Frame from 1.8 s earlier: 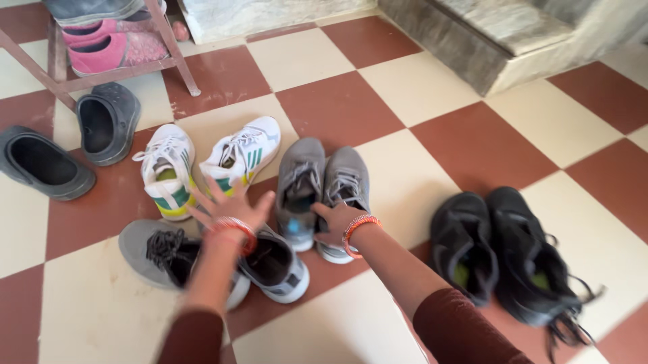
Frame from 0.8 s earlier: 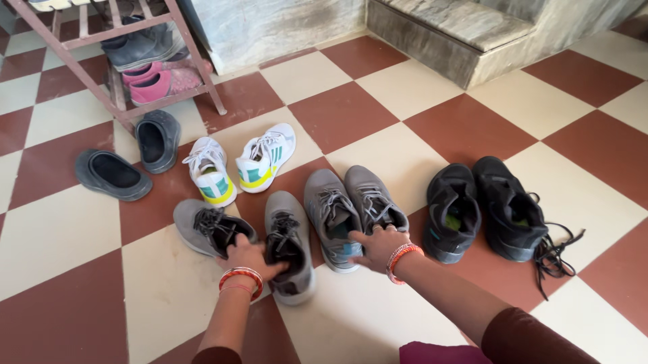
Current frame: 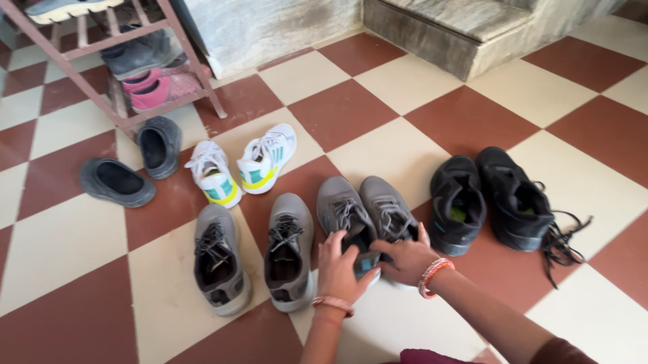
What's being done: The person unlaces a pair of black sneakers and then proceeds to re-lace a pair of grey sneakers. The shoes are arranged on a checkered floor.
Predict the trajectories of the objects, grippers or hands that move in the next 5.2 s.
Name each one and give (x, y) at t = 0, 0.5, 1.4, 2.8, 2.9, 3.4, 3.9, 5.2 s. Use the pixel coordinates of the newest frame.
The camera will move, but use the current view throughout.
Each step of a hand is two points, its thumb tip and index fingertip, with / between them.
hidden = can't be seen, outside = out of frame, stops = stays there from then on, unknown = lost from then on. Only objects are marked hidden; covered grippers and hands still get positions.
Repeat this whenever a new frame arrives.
grey sneaker with blue heel tab: (345, 220) (329, 258) (335, 269) stops
grey sneaker with blue heel tab: (391, 220) (389, 244) (388, 246) (388, 247) (387, 248) (385, 249) (379, 249) (403, 245)
left hand: (380, 269)/(358, 254) (372, 267)/(371, 251) (375, 260)/(372, 250) (373, 250)/(356, 247) (373, 257)/(346, 255) (374, 241)/(376, 252) (344, 231)/(349, 237) (383, 227)/(389, 254)
right hand: (379, 267)/(373, 247) (392, 264)/(383, 245) (387, 257)/(388, 245) (399, 263)/(385, 242) (399, 263)/(385, 243) (398, 255)/(382, 244) (397, 256)/(379, 242) (417, 253)/(404, 244)

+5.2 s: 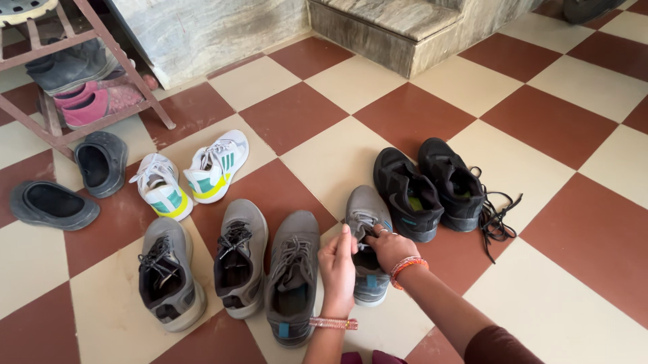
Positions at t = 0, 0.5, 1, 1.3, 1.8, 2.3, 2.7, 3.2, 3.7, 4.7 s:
grey sneaker with blue heel tab: (369, 244) (354, 248) (356, 252) (359, 255) (365, 258) (373, 252) (371, 253) (372, 250) (368, 252) (375, 253)
left hand: (345, 227)/(354, 253) (332, 234)/(342, 261) (330, 229)/(336, 255) (314, 232)/(327, 254) (317, 235)/(328, 258) (347, 237)/(353, 265) (325, 241)/(350, 241) (364, 261)/(359, 250) (363, 248)/(359, 243) (360, 235)/(363, 257)
right hand: (384, 250)/(371, 243) (369, 252)/(356, 245) (350, 238)/(339, 239) (350, 237)/(341, 241) (364, 204)/(353, 210) (375, 184)/(368, 191) (399, 216)/(400, 213) (374, 246)/(375, 242) (372, 247)/(372, 246) (375, 250)/(367, 243)

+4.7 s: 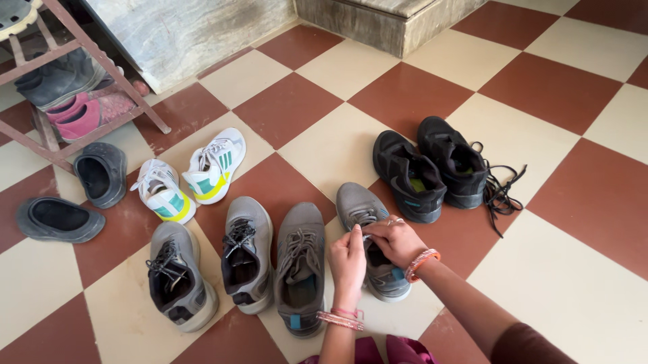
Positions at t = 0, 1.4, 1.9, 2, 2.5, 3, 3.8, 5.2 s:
grey sneaker with blue heel tab: (372, 241) (380, 248) (376, 245) (377, 245) (384, 251) (383, 253) (376, 246) (387, 243)
left hand: (355, 225)/(360, 246) (373, 243)/(348, 232) (361, 250)/(351, 243) (358, 251)/(347, 244) (361, 250)/(356, 252) (356, 248)/(348, 251) (362, 250)/(348, 229) (365, 244)/(362, 237)
right hand: (373, 238)/(364, 231) (405, 206)/(416, 186) (372, 251)/(372, 246) (377, 243)/(373, 244) (371, 239)/(383, 252) (378, 239)/(384, 236) (389, 251)/(381, 232) (394, 230)/(405, 245)

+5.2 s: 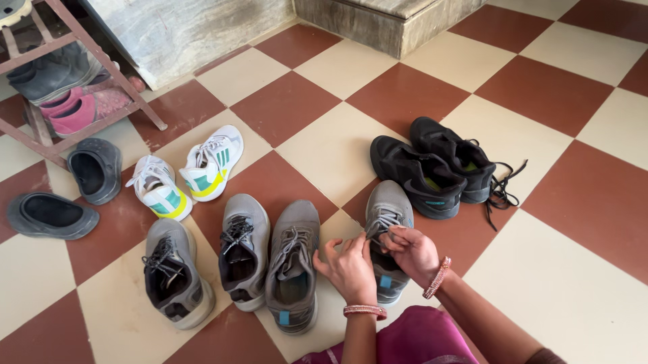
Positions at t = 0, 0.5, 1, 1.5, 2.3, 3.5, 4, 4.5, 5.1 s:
left hand: (366, 242)/(363, 234) (385, 257)/(377, 239) (355, 236)/(358, 243) (363, 242)/(359, 237) (377, 237)/(367, 235) (362, 223)/(362, 224) (366, 226)/(364, 225) (380, 231)/(378, 224) (372, 236)/(369, 234)
right hand: (395, 229)/(406, 243) (382, 242)/(393, 237) (387, 259)/(396, 265) (417, 232)/(425, 214) (382, 235)/(387, 232) (407, 212)/(407, 210) (407, 233)/(409, 224) (416, 230)/(415, 229) (417, 234)/(401, 220)

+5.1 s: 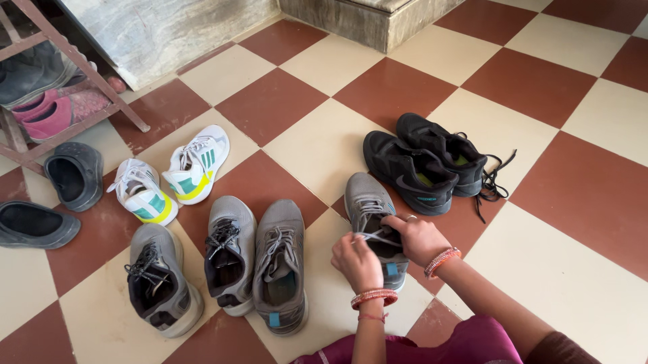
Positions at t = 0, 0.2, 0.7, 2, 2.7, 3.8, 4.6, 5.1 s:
left hand: (358, 236)/(355, 234) (323, 250)/(324, 243) (395, 244)/(384, 222) (389, 244)/(376, 242) (400, 243)/(379, 245) (395, 249)/(383, 247) (386, 244)/(376, 247) (380, 243)/(371, 246)
right hand: (403, 232)/(387, 219) (397, 235)/(388, 223) (390, 233)/(398, 229) (406, 201)/(413, 199) (395, 217)/(397, 219) (401, 226)/(410, 226) (395, 217)/(406, 224) (412, 209)/(419, 221)

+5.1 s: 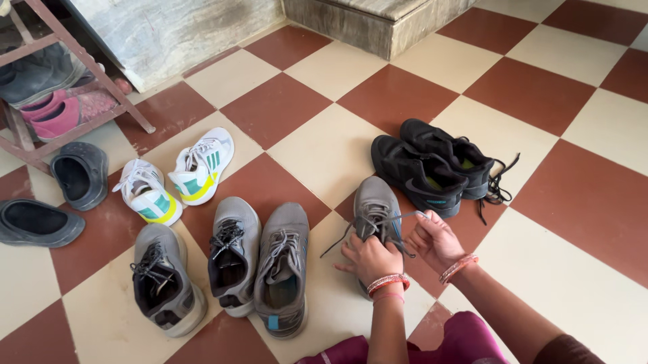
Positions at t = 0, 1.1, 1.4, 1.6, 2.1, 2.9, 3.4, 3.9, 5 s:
grey sneaker with blue heel tab: (378, 229) (384, 228) (384, 230) (380, 231) (381, 227) (382, 225) (364, 219) (374, 223) (388, 233)
left hand: (386, 246)/(377, 249) (392, 246)/(382, 248) (394, 246)/(381, 250) (389, 245)/(378, 249) (390, 241)/(380, 246) (390, 247)/(379, 246) (375, 235)/(366, 237) (388, 240)/(378, 244) (402, 245)/(400, 226)
right hand: (418, 214)/(425, 226) (408, 212)/(433, 231) (436, 238)/(452, 240) (433, 231)/(440, 222) (396, 238)/(401, 234) (418, 221)/(416, 240) (428, 223)/(428, 243) (399, 214)/(405, 194) (408, 238)/(405, 213)

